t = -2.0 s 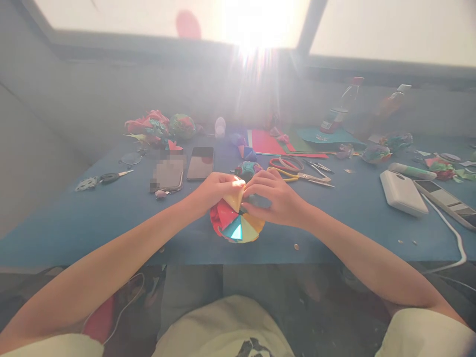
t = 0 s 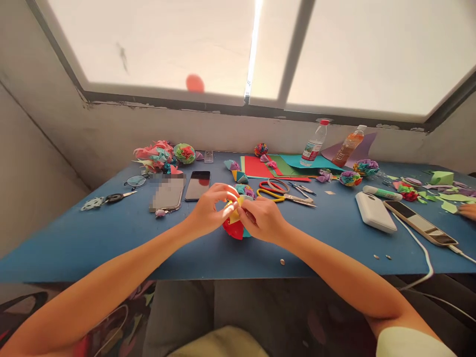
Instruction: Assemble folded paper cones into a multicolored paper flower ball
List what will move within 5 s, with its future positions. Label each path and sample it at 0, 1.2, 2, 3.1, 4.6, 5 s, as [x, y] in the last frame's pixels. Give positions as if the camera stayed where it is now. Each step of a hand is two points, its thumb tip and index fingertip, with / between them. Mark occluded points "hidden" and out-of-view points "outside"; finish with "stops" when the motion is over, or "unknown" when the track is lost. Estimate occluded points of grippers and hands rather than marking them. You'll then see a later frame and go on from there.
multicolored paper cone flower ball: [237, 218] [249, 217] stops
thin roll of double-sided tape: [277, 185] [277, 185] hidden [269, 187] [239, 192] [244, 189]
left hand: [237, 203]/[239, 207] [235, 201]/[235, 203] [236, 198]/[232, 200] [234, 197]/[231, 200] [230, 196]/[228, 210] [230, 196]/[236, 200]
right hand: [241, 210]/[248, 219] [247, 199]/[253, 200] [254, 188]/[257, 193] [270, 184]/[275, 189] [251, 194]/[248, 190] [251, 196]/[256, 184]

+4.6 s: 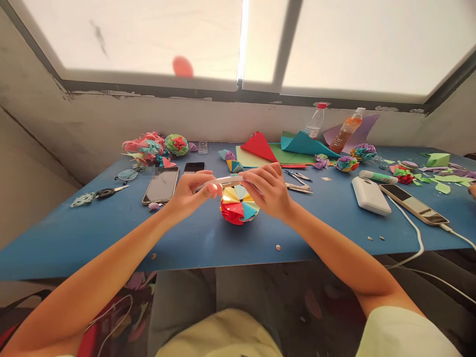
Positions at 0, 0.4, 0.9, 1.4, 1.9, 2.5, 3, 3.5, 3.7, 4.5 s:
thin roll of double-sided tape: [230, 180] [235, 177] [225, 178] [231, 178] [213, 217] [215, 213] [211, 199] [208, 187] [206, 182] [206, 187]
left hand: [220, 184]/[220, 199] [221, 185]/[228, 189] [225, 193]/[226, 199] [223, 186]/[228, 192] [226, 187]/[224, 201] [225, 202]/[229, 203] [231, 211]/[218, 221] [220, 201]/[211, 211] [221, 195]/[215, 203] [225, 200]/[221, 204]
right hand: [243, 182]/[240, 178] [243, 184]/[248, 171] [237, 191]/[239, 190] [249, 171]/[245, 175] [238, 192]/[241, 201] [236, 199]/[236, 205] [232, 209]/[235, 214] [228, 209]/[230, 194] [231, 204]/[228, 201] [235, 197]/[229, 195]

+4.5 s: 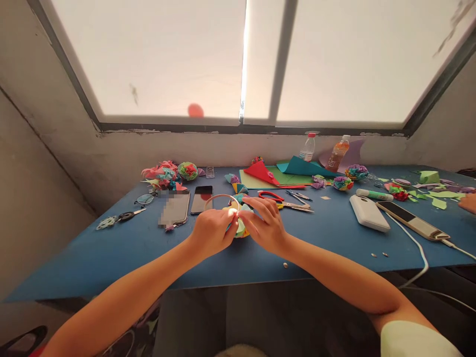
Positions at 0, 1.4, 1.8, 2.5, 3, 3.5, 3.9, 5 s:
thin roll of double-sided tape: [222, 207] [221, 202] [220, 190] [214, 202] [217, 207] [218, 209] stops
small white piece of tape: hidden [248, 277] [267, 178] [246, 202] [246, 213] [246, 211] hidden hidden
left hand: [237, 218]/[232, 222] [220, 199]/[215, 214] [224, 199]/[226, 202] [218, 205]/[230, 202] [224, 215]/[217, 225] [227, 214]/[236, 212] [243, 220]/[245, 208] [239, 223]/[242, 205]
right hand: [244, 216]/[240, 214] [247, 272]/[246, 275] [272, 178]/[267, 181] [250, 205]/[245, 206] [251, 215]/[247, 215] [251, 214]/[246, 212] [251, 214]/[246, 211] [249, 217]/[261, 217]

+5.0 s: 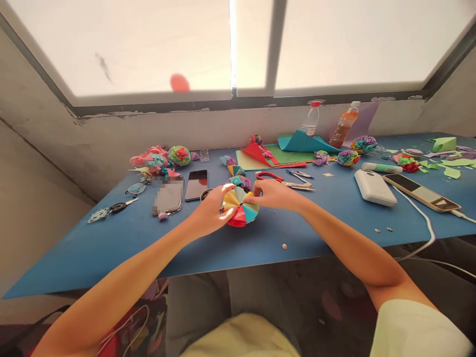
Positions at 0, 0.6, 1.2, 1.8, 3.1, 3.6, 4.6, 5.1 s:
multicolored paper cone flower ball: [239, 206] [231, 212] [232, 226] [233, 228] stops
left hand: [234, 209]/[237, 188] [238, 203]/[238, 191] [234, 202]/[232, 205] [237, 209]/[237, 214] stops
right hand: [245, 201]/[258, 200] [244, 196]/[243, 199] [241, 192]/[237, 197] [237, 217]/[239, 218] [240, 212]/[238, 218] [239, 216]/[238, 220] stops

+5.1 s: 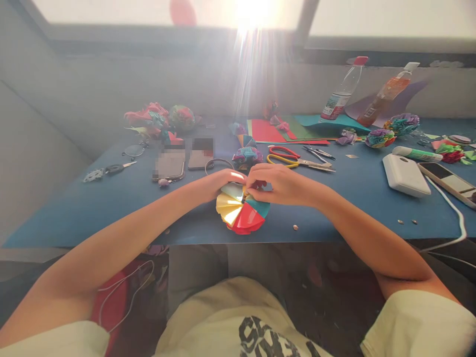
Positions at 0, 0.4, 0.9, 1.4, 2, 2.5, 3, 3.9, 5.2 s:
multicolored paper cone flower ball: [242, 205] [243, 204] [243, 202] [243, 202] [244, 202] [249, 188] stops
left hand: [248, 187]/[246, 188] [248, 186]/[246, 188] [249, 186]/[246, 188] [249, 186]/[246, 188] [248, 178]/[247, 182] [246, 168]/[251, 175] [248, 170]/[252, 176] [252, 172]/[253, 176] [244, 167]/[245, 178]
right hand: [252, 191]/[250, 195] [249, 193]/[250, 195] [251, 188]/[247, 194] [250, 190]/[247, 195] [255, 166]/[254, 176] [251, 168]/[253, 173] [254, 169]/[256, 175] [254, 170]/[257, 177] [245, 191]/[251, 181]

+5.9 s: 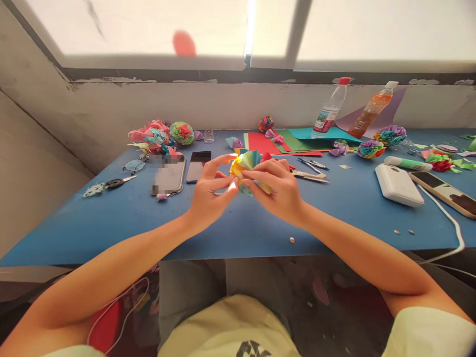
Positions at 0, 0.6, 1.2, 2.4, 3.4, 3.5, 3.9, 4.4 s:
multicolored paper cone flower ball: [251, 173] [251, 174] [254, 176] [253, 175] [259, 193] [260, 191] [262, 190] [267, 198]
left hand: [238, 181]/[244, 191] [244, 185]/[243, 196] [245, 186]/[247, 195] [242, 183]/[247, 190] [243, 184]/[245, 189] [242, 183]/[246, 190] [246, 187]/[250, 189] [250, 194]/[254, 193]
right hand: [246, 181]/[243, 178] [245, 181]/[245, 184] [248, 182]/[245, 185] [259, 169]/[260, 173] [312, 154]/[311, 156] [313, 150]/[313, 153] [309, 152]/[309, 155] [307, 152]/[305, 155]

